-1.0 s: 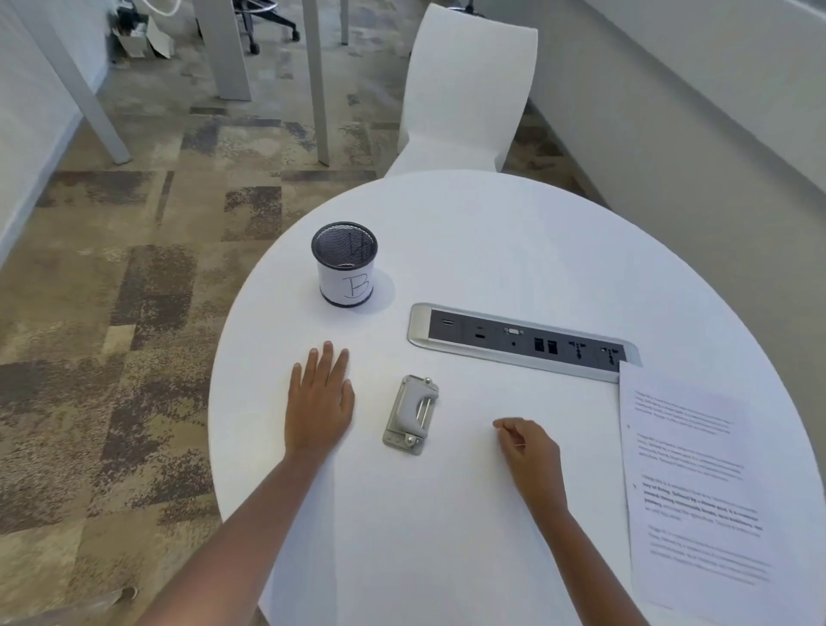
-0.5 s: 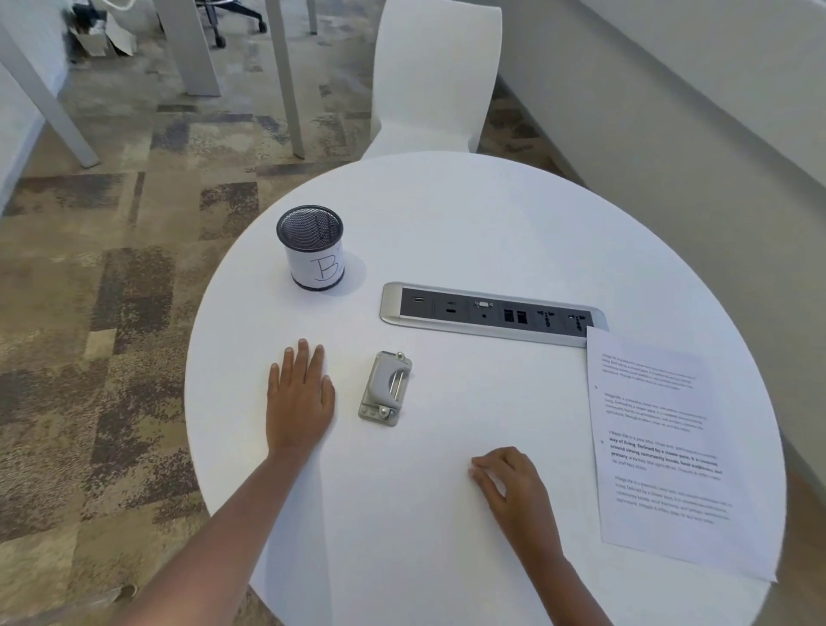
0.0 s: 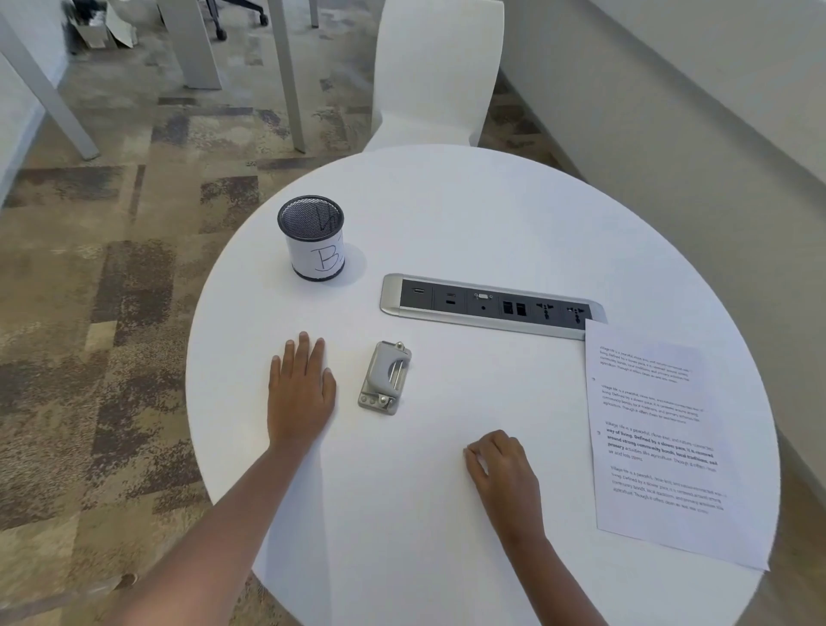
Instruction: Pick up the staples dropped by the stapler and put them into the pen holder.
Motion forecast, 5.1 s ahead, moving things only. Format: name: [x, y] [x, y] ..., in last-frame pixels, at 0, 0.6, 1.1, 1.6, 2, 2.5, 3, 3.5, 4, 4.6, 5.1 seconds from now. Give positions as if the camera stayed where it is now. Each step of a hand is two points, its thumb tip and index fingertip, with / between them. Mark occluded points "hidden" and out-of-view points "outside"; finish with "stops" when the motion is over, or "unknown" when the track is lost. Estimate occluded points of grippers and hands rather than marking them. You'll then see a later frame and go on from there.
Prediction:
small metal staples: hidden hidden [495, 398] [466, 303] [360, 209] [324, 206] hidden hidden hidden hidden hidden
left hand: [325, 375]/[317, 358] [324, 374]/[317, 355] [323, 375]/[316, 356] [325, 357]/[322, 334] [325, 348]/[323, 327] [325, 351]/[325, 330] [326, 352]/[326, 333] [333, 392]/[327, 373] [391, 506]/[376, 482] [491, 513]/[469, 509] [604, 481]/[596, 439]
right hand: [473, 453]/[475, 460] [486, 418]/[487, 422] [491, 412]/[483, 419] [466, 303]/[464, 304] [360, 211]/[360, 237] [328, 204]/[328, 207] [423, 304]/[419, 307] [497, 443]/[489, 422] [528, 510]/[519, 485] [636, 502]/[605, 503] [697, 477]/[718, 454]

